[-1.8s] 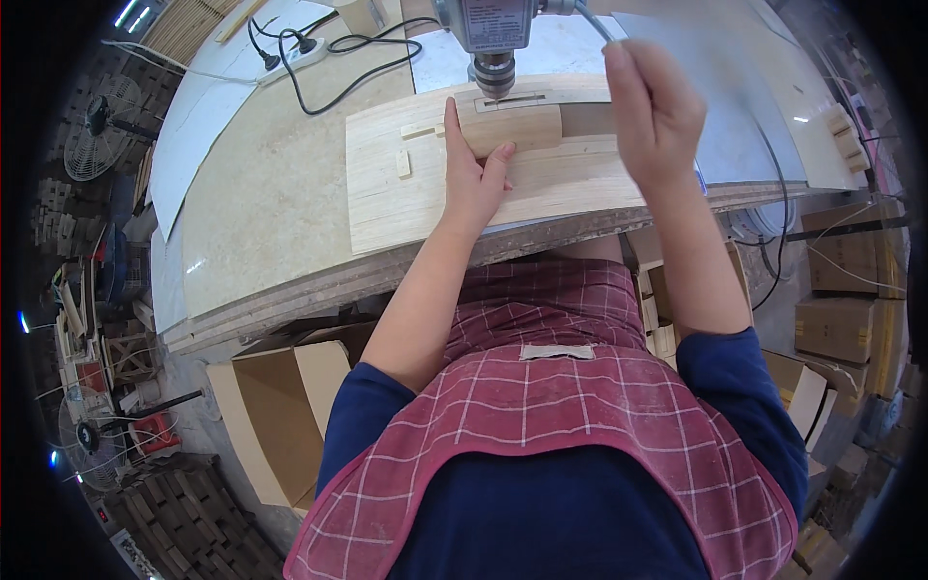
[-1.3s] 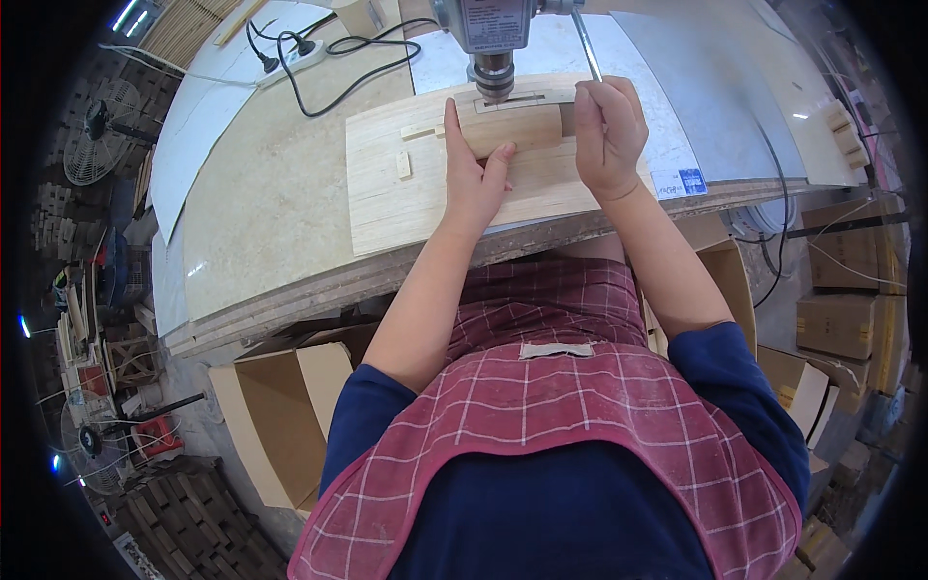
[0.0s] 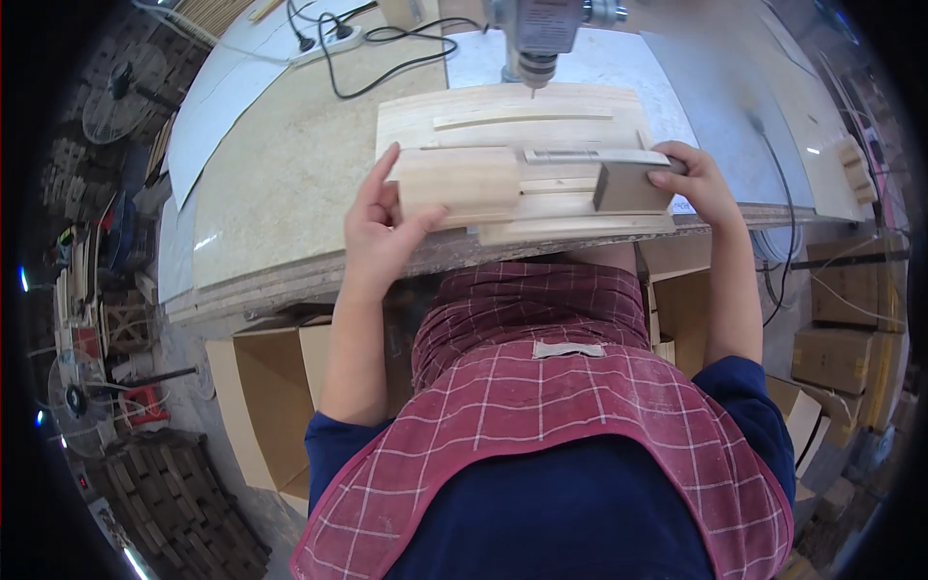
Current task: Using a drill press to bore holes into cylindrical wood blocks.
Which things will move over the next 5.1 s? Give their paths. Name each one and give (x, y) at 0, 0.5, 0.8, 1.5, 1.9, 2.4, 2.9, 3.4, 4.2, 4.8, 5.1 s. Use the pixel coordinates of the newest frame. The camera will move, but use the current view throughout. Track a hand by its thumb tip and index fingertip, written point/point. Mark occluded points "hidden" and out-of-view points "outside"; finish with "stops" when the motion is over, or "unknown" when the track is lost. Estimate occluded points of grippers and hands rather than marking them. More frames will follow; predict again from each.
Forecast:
cylindrical wood block: (458, 184) (475, 221) (514, 188) (508, 130) (503, 132) (505, 132) (514, 123) (530, 116) (516, 122) (538, 128) (536, 127)
wooden jig with slotted guide: (594, 188) (574, 213) (583, 180) (570, 127) (568, 128) (570, 129) (575, 124) (594, 128) (573, 121) (599, 128) (596, 127)
drill press feed lever: hidden hidden hidden hidden hidden (635, 5) (642, 20) (647, 32) (634, 35) outside (632, 18)
left hand: (434, 204)/(398, 149) (428, 190)/(428, 185) (453, 156)/(465, 150) (501, 150)/(453, 107) (498, 153)/(448, 108) (500, 151)/(449, 107) (505, 144)/(454, 101) (526, 131)/(477, 86) (505, 141)/(454, 104) (534, 147)/(482, 103) (537, 147)/(484, 102)
right hand: (648, 178)/(645, 157) (633, 207)/(632, 181) (616, 175)/(616, 154) (594, 121)/(599, 103) (619, 81)/(621, 54) outside (662, 47)/(656, 43) (658, 64)/(654, 63) (648, 62)/(642, 64) outside outside/(668, 18)

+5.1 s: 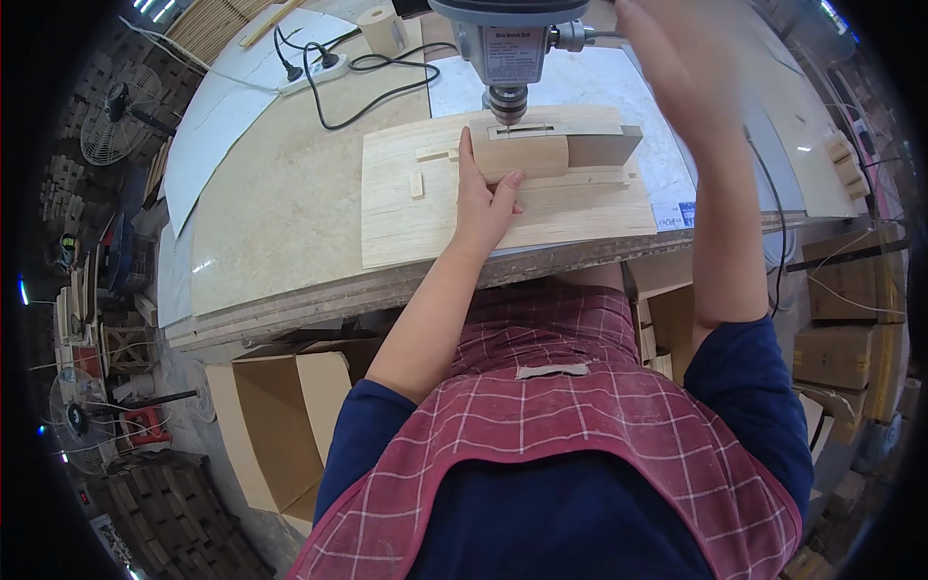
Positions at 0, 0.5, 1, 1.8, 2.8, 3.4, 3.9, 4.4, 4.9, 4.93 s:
cylindrical wood block: (522, 154) (525, 153) (524, 153) (526, 152) (414, 277) (500, 205) (494, 155) stops
wooden jig with slotted guide: (583, 151) (586, 151) (577, 150) (588, 150) (567, 257) (567, 198) (557, 153) stops
drill press feed lever: (608, 35) (610, 64) (600, 79) (602, 18) hidden hidden hidden hidden (611, 14) (609, 15)
left hand: (523, 174)/(470, 130) (523, 175)/(469, 131) (523, 175)/(468, 130) (513, 183)/(467, 127) (378, 254)/(370, 235) (454, 188)/(459, 172) (494, 174)/(441, 133) stops
right hand: (641, 4)/(647, 32) (617, 96)/(620, 103) (590, 126)/(593, 124) (610, 20)/(607, 19) (633, 248)/(631, 226) (595, 191)/(595, 170) (581, 139)/(582, 122) (607, 69)/(611, 40) outside outside

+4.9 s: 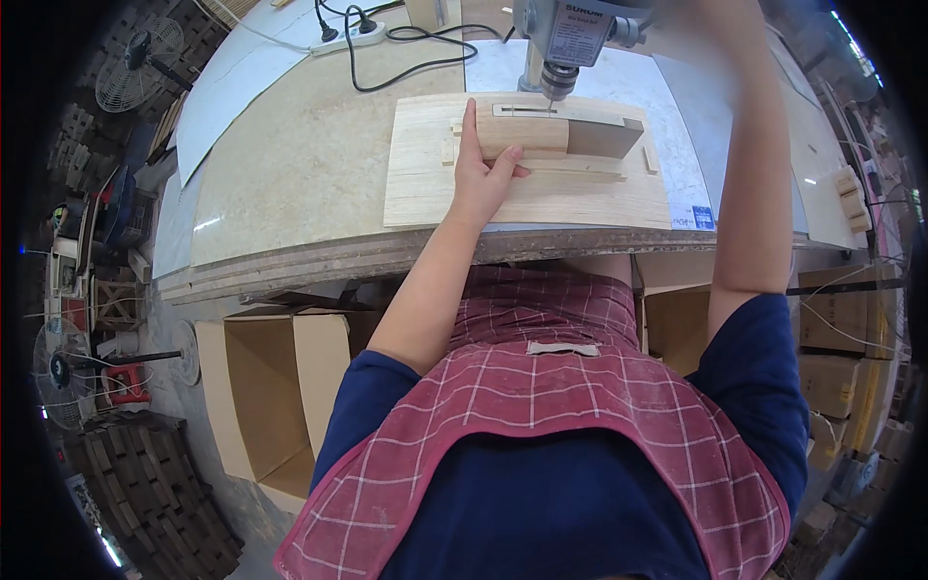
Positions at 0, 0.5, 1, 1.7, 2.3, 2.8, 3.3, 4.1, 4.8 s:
cylindrical wood block: (522, 135) (530, 125) (525, 123) (535, 134) (546, 132) (548, 120) (551, 118) (556, 134) (545, 139)
wooden jig with slotted guide: (583, 138) (589, 133) (590, 137) (596, 144) (604, 136) (586, 163) (599, 148) (615, 144) (605, 145)
drill press feed lever: (654, 19) (651, 46) (650, 65) hidden hidden (644, 46) (637, 54) hidden hidden
left hand: (517, 148)/(470, 104) (515, 149)/(472, 105) (521, 147)/(471, 95) (527, 160)/(479, 112) (547, 155)/(507, 109) (554, 148)/(502, 92) (553, 147)/(500, 90) (552, 160)/(506, 107) (526, 168)/(494, 106)
right hand: outside (679, 62)/(669, 73) (656, 101)/(645, 96) outside/(685, 8) (681, 12)/outside (650, 62)/(648, 80) (635, 88)/(633, 81) outside (630, 127)/(630, 118)

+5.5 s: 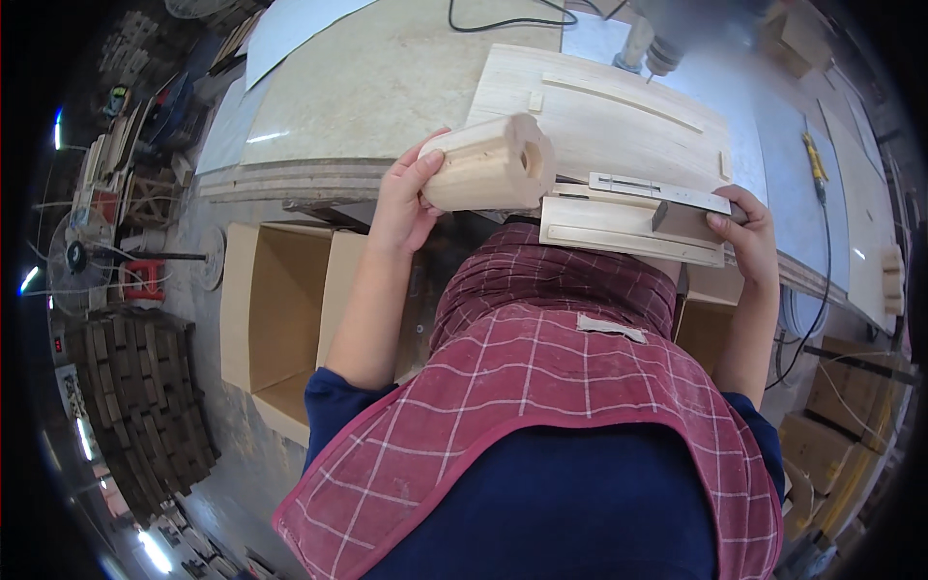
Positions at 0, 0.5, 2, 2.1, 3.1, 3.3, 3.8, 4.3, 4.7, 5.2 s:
cylindrical wood block: (487, 165) (401, 215) (341, 304) (348, 302) hidden hidden hidden hidden hidden hidden
wooden jig with slotted guide: (645, 217) (621, 226) (734, 192) (745, 191) (628, 153) (641, 162) (667, 156) (680, 179) (665, 182) (697, 210)
left hand: (432, 157)/(446, 139) (385, 182)/(442, 150) (336, 311)/(324, 315) (343, 308)/(330, 311) (297, 276)/(294, 271) (323, 272)/(319, 263) (410, 257)/(402, 239) (456, 268)/(450, 251) (487, 255)/(492, 235) (514, 249)/(521, 230)
right hand: (707, 220)/(710, 200) (697, 224)/(701, 205) (796, 200)/(786, 186) (804, 204)/(795, 190) (739, 196)/(751, 183) (739, 188)/(744, 168) (729, 174)/(743, 155) (730, 190)/(729, 181) (708, 200)/(718, 179) (723, 239)/(735, 220)

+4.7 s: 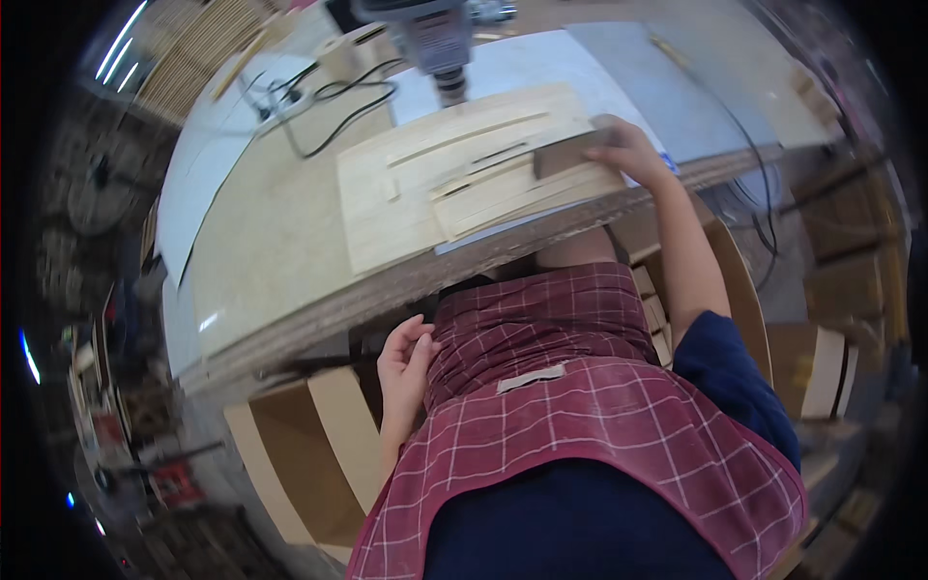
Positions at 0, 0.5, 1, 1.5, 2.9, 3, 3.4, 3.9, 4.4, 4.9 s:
cylindrical wood block: hidden hidden hidden hidden hidden hidden hidden hidden (691, 300) (461, 333)
wooden jig with slotted guide: (534, 170) (575, 173) (570, 152) stops
left hand: (425, 337)/(421, 316) (445, 317)/(442, 297) (462, 315)/(458, 299) (427, 274)/(419, 276) (417, 293)/(411, 297) (415, 296)/(409, 299) (417, 295)/(409, 299) (412, 299)/(405, 300) (541, 279)/(538, 268) (444, 336)/(451, 282)
right hand: (589, 153)/(585, 128) (624, 177)/(624, 152) (692, 185)/(695, 165) (643, 361)/(645, 362) (579, 321)/(581, 315) (594, 315)/(583, 309) (586, 302)/(573, 303) (590, 321)/(596, 311) (720, 329)/(715, 273) (463, 312)/(444, 245)

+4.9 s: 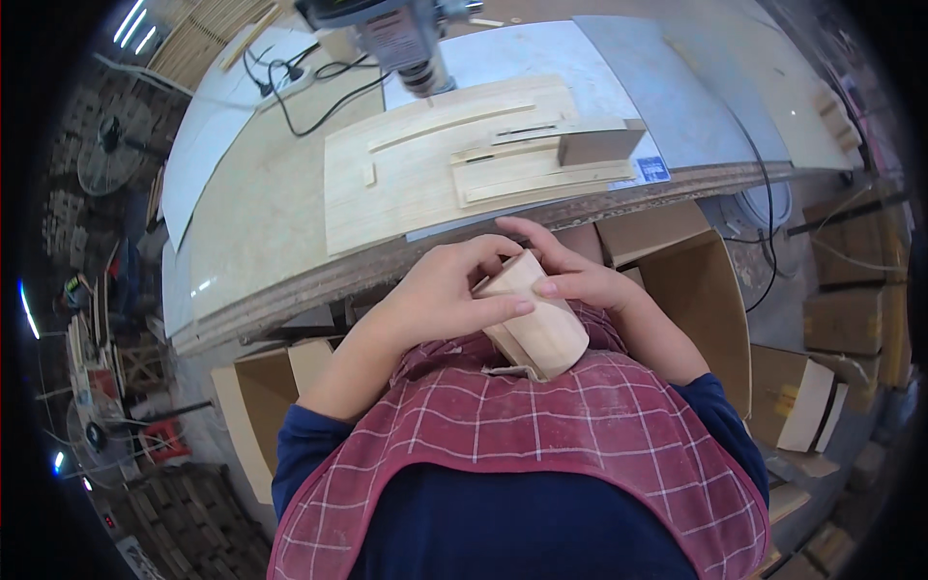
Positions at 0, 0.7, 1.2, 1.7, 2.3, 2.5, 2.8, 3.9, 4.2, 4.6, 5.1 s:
cylindrical wood block: (531, 316) (419, 218) (496, 202) (484, 176) (510, 139) (507, 140) (517, 139) (510, 143) (511, 142) (509, 142) (539, 138)
wooden jig with slotted guide: (560, 155) (538, 182) (556, 182) (540, 156) (564, 129) (561, 131) (576, 129) (568, 130) (569, 130) (568, 131) (596, 129)
drill press feed lever: hidden hidden hidden hidden hidden hidden hidden (612, 48) (608, 60) (622, 22) (626, 24)
left hand: (517, 318)/(517, 261) (378, 205)/(367, 194) (454, 184)/(451, 181) (469, 196)/(427, 154) (515, 156)/(454, 122) (512, 158)/(446, 121) (524, 158)/(458, 120) (517, 158)/(454, 122) (519, 158)/(455, 123) (517, 161)/(453, 126) (538, 160)/(479, 121)
right hand: (538, 290)/(502, 226) (582, 162)/(582, 148) (588, 164)/(588, 146) (560, 152)/(560, 126) (577, 124)/(579, 105) (574, 126)/(577, 104) (632, 21)/(629, 1) (624, 76)/(620, 74) (605, 94)/(604, 91) outside outside/(646, 12)

